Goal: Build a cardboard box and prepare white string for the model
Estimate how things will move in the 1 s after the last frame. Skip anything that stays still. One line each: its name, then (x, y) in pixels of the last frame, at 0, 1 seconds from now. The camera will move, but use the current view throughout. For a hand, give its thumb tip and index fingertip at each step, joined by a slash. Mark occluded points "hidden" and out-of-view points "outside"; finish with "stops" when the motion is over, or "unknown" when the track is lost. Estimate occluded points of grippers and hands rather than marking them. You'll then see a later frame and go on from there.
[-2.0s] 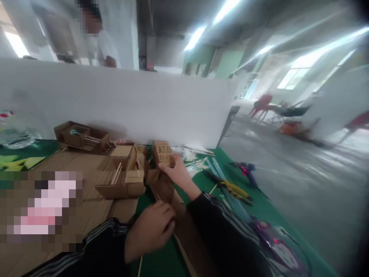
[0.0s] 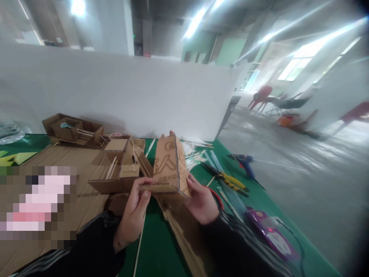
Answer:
printed cardboard box: (170, 166) (175, 177)
left hand: (147, 188)/(151, 181) (169, 233)/(174, 216)

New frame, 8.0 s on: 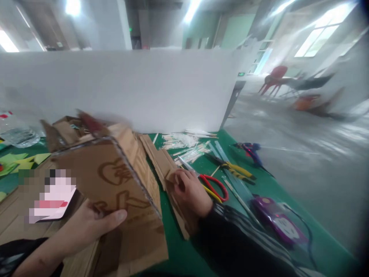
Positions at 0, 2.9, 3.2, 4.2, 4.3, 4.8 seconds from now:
small cardboard square: (172, 177) (188, 207) (187, 207) (187, 205) (188, 205) (198, 196)
right hand: (178, 183)/(173, 175) (191, 220)/(186, 191) (189, 220)/(185, 192) (189, 217)/(184, 192) (189, 216)/(184, 193) (200, 199)/(193, 192)

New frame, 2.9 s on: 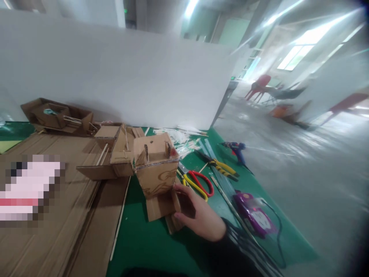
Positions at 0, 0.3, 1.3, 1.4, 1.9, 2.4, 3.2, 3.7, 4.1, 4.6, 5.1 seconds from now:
printed cardboard box: (156, 174) (156, 174) (156, 174) (156, 174) (157, 173) (139, 183) (139, 186) (140, 186) (140, 188) stops
small cardboard square: (175, 202) (174, 202) (175, 199) (175, 199) (186, 190) (181, 192) (200, 155) (182, 144) (172, 139) (164, 144) (169, 147)
long notched cardboard strip: (174, 220) (174, 220) (174, 220) (174, 220) (174, 220) (168, 184) (193, 130) (186, 131) (182, 131) (187, 136) (187, 136)
right hand: (177, 214)/(174, 186) (176, 214)/(173, 187) (176, 211)/(172, 187) (176, 211)/(172, 187) (188, 194)/(181, 187) (179, 190)/(181, 193) (202, 148)/(205, 153) unknown

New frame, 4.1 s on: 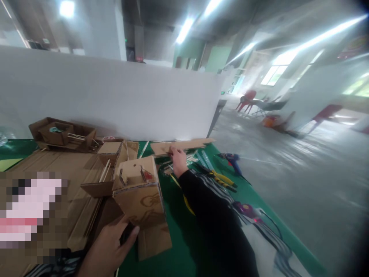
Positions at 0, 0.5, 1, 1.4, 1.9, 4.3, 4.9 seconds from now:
printed cardboard box: (142, 203) (144, 204) (142, 205) (144, 208) (158, 203) (181, 225) (175, 199)
small cardboard square: (172, 152) (164, 158) (169, 161) (177, 172) (192, 195) (187, 181) (198, 175)
left hand: (138, 225)/(139, 221) (138, 226)/(141, 219) (137, 226)/(140, 217) (137, 225)/(141, 216) (148, 216)/(154, 200) (145, 219)/(163, 218) (164, 208)/(160, 195)
right hand: (173, 144)/(172, 144) (168, 151)/(166, 151) (170, 156)/(169, 157) (178, 170)/(181, 172) (192, 190)/(189, 183) (189, 184)/(187, 172) (199, 174)/(201, 166)

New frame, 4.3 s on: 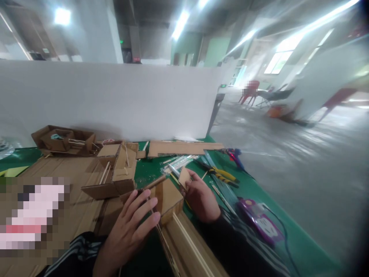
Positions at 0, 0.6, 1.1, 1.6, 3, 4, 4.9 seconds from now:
printed cardboard box: (176, 223) (172, 197) (178, 194) stops
small cardboard square: (184, 178) (195, 172) (165, 194) (160, 200) (152, 210) (153, 211) (164, 199)
blue hot glue gun: (234, 155) (234, 155) (234, 155) (234, 155) (234, 155) (240, 158) (232, 174)
left hand: (143, 218)/(159, 217) (161, 207)/(160, 194) (152, 210)/(158, 204) (154, 230)/(156, 224) (148, 225)/(154, 216) (148, 228)/(152, 218) (166, 199)/(164, 198)
right hand: (186, 182)/(185, 170) (196, 172)/(198, 163) (165, 199)/(160, 179) (162, 217)/(157, 186) (198, 209)/(187, 194) (238, 161)/(239, 163) (239, 188)/(235, 195)

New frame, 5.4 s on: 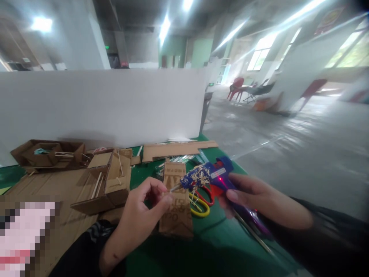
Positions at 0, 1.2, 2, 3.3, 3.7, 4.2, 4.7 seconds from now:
small cardboard square: (166, 193) (167, 195) (167, 204) (162, 221) stops
blue hot glue gun: (214, 177) (212, 179) (212, 180) (203, 221) stops
left hand: (169, 194)/(164, 195) (167, 193)/(164, 197) (171, 202)/(165, 202) (162, 221)/(163, 222) stops
right hand: (224, 192)/(223, 197) (223, 193)/(218, 198) (222, 189)/(223, 204) (214, 224)/(220, 265) (214, 226)/(223, 269) (215, 226)/outside (215, 228)/outside

